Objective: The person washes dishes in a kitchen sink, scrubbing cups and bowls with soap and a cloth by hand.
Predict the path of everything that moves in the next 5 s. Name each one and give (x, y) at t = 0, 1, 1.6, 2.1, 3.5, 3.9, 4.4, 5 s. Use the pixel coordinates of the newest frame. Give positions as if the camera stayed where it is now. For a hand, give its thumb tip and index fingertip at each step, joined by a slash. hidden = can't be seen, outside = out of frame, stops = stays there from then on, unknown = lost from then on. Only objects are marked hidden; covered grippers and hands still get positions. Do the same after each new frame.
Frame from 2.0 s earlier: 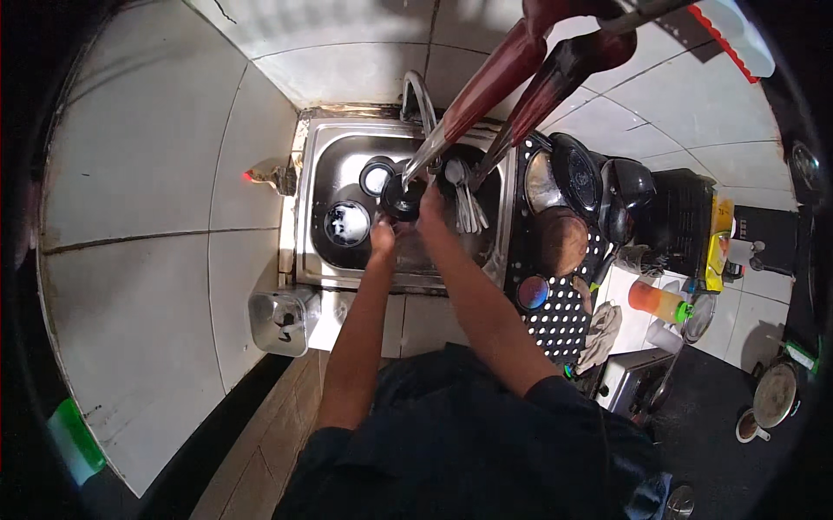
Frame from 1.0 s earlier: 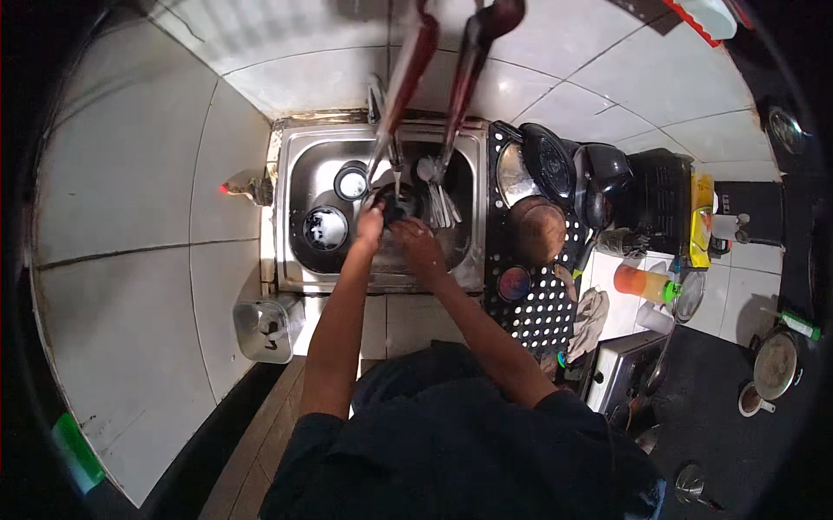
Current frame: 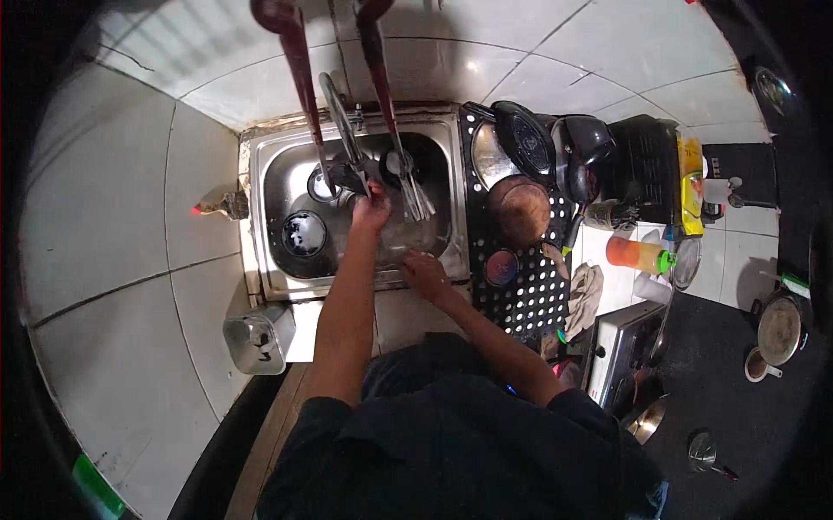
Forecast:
small black cup: (349, 179) (369, 227) (439, 265) (515, 292) (525, 295) stops
black bowl: (303, 233) (303, 233) (303, 233) (303, 233) (370, 194) (368, 195) (369, 207) (375, 200)
left hand: (365, 187)/(366, 181) (352, 241)/(353, 212) (433, 259)/(441, 241) (282, 238)/(272, 221) (356, 211)/(344, 197) (353, 206)/(357, 204) (379, 233)/(385, 234) (364, 185)/(371, 187)
right hand: (402, 267)/(399, 260) (395, 236)/(397, 229) (427, 295)/(439, 236) (509, 312)/(534, 275) (377, 198)/(381, 195) (367, 203)/(388, 174) (359, 234)/(386, 187) (361, 208)/(365, 200)

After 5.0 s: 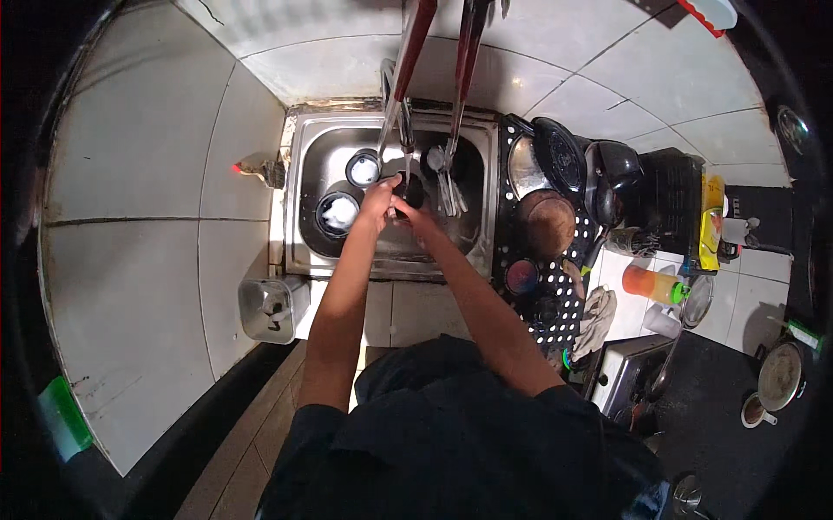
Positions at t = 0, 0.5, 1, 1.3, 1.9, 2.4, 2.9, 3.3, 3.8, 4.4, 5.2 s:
black bowl: (407, 194) (387, 192) (418, 231) (511, 286) (550, 319) (535, 317) stops
left hand: (399, 177)/(405, 181) (357, 183)/(365, 179) (415, 266)/(420, 261) (434, 308)/(437, 302) (423, 342)/(424, 338) (438, 398)/(432, 392) (437, 407)/(433, 403) (433, 416)/(425, 412) (438, 383)/(434, 379) (436, 395)/(430, 383) (386, 419)/(393, 413)
right hand: (393, 199)/(397, 193) (381, 199)/(397, 175) (421, 242)/(414, 245) (514, 304)/(523, 282) (545, 328)/(540, 314) (533, 337)/(529, 323) (455, 376)/(446, 364) (443, 360)/(437, 354) (440, 346)/(434, 339) (453, 378)/(448, 369) (428, 417)/(427, 409)

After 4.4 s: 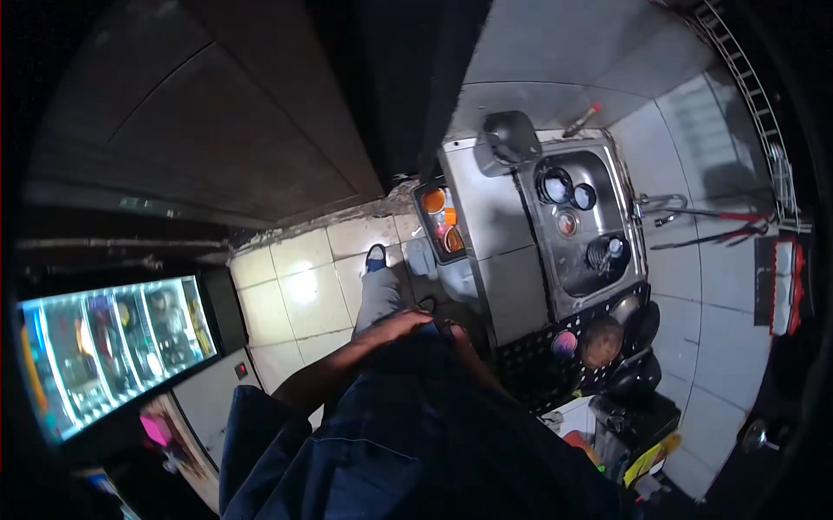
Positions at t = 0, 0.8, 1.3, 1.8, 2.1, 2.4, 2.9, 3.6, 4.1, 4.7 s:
left hand: (421, 331)/(430, 320) (372, 290)/(375, 296) (394, 290)/(390, 296) (416, 274)/(429, 272) (411, 270)/(420, 263) (399, 269)/(409, 259) (385, 268)/(388, 266) (378, 278)/(378, 277) (390, 263)/(386, 264) (411, 251)/(402, 252)
right hand: (437, 341)/(435, 332) (402, 332)/(399, 329) (407, 314)/(401, 309) (402, 303)/(398, 293) (400, 279)/(397, 279) (400, 287)/(398, 284) (409, 271)/(407, 270) (385, 301)/(384, 299) (402, 282)/(402, 282) (407, 274)/(408, 274)

